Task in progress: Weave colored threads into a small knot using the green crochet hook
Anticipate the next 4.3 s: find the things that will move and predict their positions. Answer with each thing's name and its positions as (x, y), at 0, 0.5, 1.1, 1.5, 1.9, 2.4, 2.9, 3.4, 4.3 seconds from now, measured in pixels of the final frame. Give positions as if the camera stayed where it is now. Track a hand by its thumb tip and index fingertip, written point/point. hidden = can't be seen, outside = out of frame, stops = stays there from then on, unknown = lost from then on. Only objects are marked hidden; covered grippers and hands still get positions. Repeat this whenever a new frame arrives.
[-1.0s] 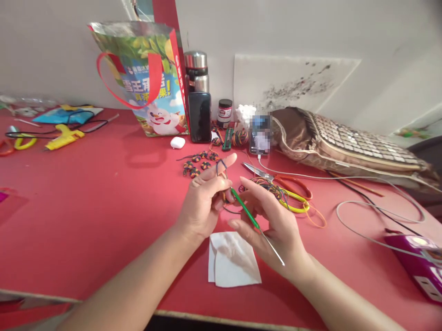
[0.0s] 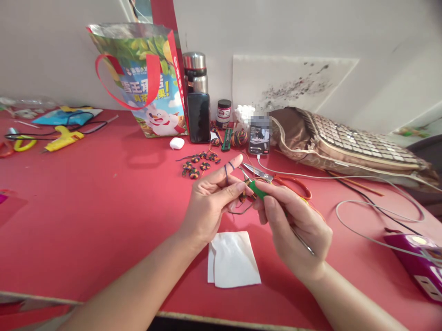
green crochet hook: (271, 203) (267, 201) (278, 193) (282, 193) (289, 194) (285, 193) (282, 191) (291, 203) (292, 214)
small multicolored thread knot: (243, 191) (242, 188) (236, 188) (234, 192) (230, 196) (238, 196) (238, 194) (241, 202) (245, 192)
left hand: (251, 180)/(247, 156) (247, 178)/(241, 154) (241, 178)/(238, 149) (240, 178)/(240, 147) (234, 181)/(241, 150) (247, 191)/(251, 168) (251, 184)/(251, 166) (259, 185)/(259, 183) (258, 202)/(259, 168)
right hand: (263, 200)/(255, 185) (256, 203)/(251, 181) (275, 191)/(263, 180) (281, 190)/(272, 181) (287, 188)/(273, 184) (286, 187)/(275, 185) (277, 181)/(268, 179) (267, 195)/(255, 189) (265, 198)/(254, 188)

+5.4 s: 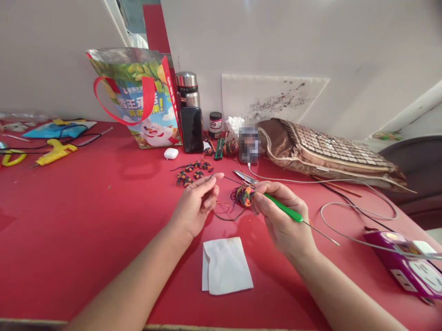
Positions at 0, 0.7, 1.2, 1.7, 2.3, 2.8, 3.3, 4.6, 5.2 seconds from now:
green crochet hook: (282, 208) (280, 204) (270, 207) (275, 207) (280, 235) (277, 208) (277, 215) (279, 212) (274, 218)
small multicolored thread knot: (246, 196) (243, 194) (240, 193) (242, 193) (247, 212) (249, 199) (246, 205) (249, 199) (245, 197)
left hand: (222, 177)/(223, 177) (241, 187)/(239, 194) (244, 197)/(241, 197) (240, 197)/(237, 198) (249, 224)/(243, 213) (225, 194)/(231, 186) (245, 203)/(235, 202) (244, 196)/(239, 193) (237, 187)/(248, 212)
right hand: (254, 194)/(256, 197) (249, 191)/(252, 197) (241, 200)/(246, 196) (248, 196)/(251, 196) (258, 208)/(254, 212) (251, 197)/(254, 196) (248, 204)/(250, 205) (251, 201)/(254, 200) (246, 205)/(249, 206)

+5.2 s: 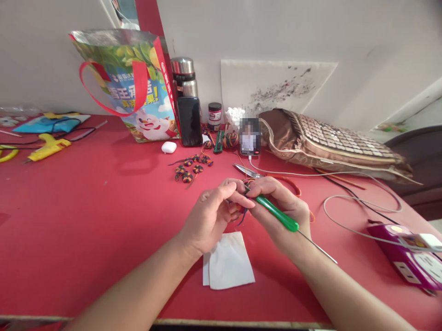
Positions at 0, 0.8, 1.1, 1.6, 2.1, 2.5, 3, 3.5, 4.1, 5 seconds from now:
green crochet hook: (277, 212) (279, 206) (283, 208) (273, 208) (290, 207) (287, 210) (279, 211) (277, 205) (270, 206) (279, 207)
left hand: (238, 180)/(249, 207) (247, 192)/(250, 191) (247, 187)/(240, 187) (255, 195)/(243, 192) (246, 185)/(240, 208) (247, 185)/(248, 196) (255, 195)/(242, 177) (253, 193)/(242, 179) (241, 186)/(232, 178) (248, 189)/(232, 161)
right hand: (247, 199)/(250, 201) (250, 193)/(252, 192) (258, 194)/(254, 187) (248, 197)/(246, 191) (259, 193)/(260, 193) (258, 195)/(258, 197) (254, 195)/(253, 195) (252, 195)/(252, 193) (249, 195)/(248, 191) (252, 193)/(247, 190)

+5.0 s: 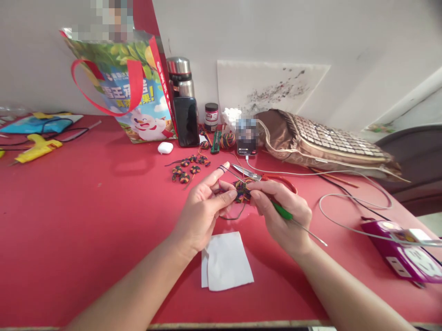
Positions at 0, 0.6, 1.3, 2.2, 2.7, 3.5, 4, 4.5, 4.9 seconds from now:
green crochet hook: (276, 206) (278, 203) (273, 203) (278, 201) (280, 202) (287, 198) (290, 197) (295, 198) (296, 198)
left hand: (246, 189)/(230, 161) (244, 188)/(230, 162) (248, 192)/(240, 170) (246, 196)/(241, 180) (247, 193)/(239, 175) (245, 192)/(237, 169) (253, 203)/(242, 172) (248, 202)/(244, 177) (249, 196)/(240, 167)
right hand: (250, 192)/(245, 190) (253, 191)/(249, 188) (255, 192)/(252, 178) (250, 193)/(254, 190) (260, 192)/(253, 188) (275, 184)/(265, 196) (282, 174)/(268, 198) stops

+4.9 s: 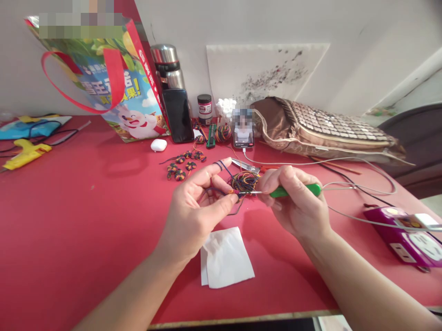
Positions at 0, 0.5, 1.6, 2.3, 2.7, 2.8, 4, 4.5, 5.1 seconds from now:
green crochet hook: (295, 191) (295, 192) (262, 216) (268, 219) (282, 210) (292, 201) (293, 193) (290, 189) (281, 195)
small multicolored thread knot: (238, 194) (238, 194) (231, 189) (228, 188) (228, 190) (230, 192) (234, 199) (238, 206) (241, 200)
left hand: (244, 192)/(234, 161) (243, 191)/(234, 160) (232, 184)/(222, 164) (229, 188)/(230, 154) (230, 192)/(237, 159) (231, 194)/(238, 159) (233, 201)/(254, 194) (239, 206)/(261, 183) (246, 197)/(246, 167)
right hand: (283, 166)/(267, 193) (280, 166)/(265, 193) (235, 204)/(227, 196) (242, 202)/(234, 202) (247, 199)/(244, 201) (249, 194)/(253, 200) (251, 188)/(259, 201) (256, 186)/(269, 198) (261, 186)/(256, 197)

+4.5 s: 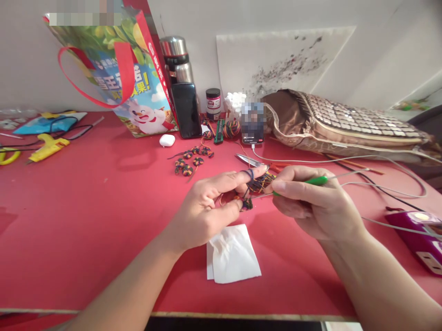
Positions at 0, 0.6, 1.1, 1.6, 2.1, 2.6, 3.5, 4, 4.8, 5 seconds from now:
green crochet hook: (304, 186) (294, 193) (279, 189) (284, 191) (281, 208) (279, 201) (282, 201) (299, 198) (296, 192) (290, 188)
small multicolored thread knot: (246, 202) (249, 196) (241, 185) (242, 181) (246, 182) (241, 183) (240, 186) (235, 188) (245, 194) (245, 183)
left hand: (247, 202)/(271, 179) (255, 194)/(256, 162) (251, 183)/(245, 172) (253, 183)/(244, 158) (249, 178)/(242, 156) (249, 181)/(239, 154) (246, 186)/(239, 160) (241, 187)/(240, 166) (252, 193)/(255, 171) (252, 185)/(247, 166)
right hand: (266, 182)/(279, 196) (272, 182)/(266, 194) (262, 177)/(255, 183) (271, 176)/(261, 180) (254, 192)/(248, 183) (263, 191)/(249, 178) (262, 195)/(248, 182) (269, 195)/(257, 185) (284, 187)/(264, 190) (279, 175)/(261, 176)

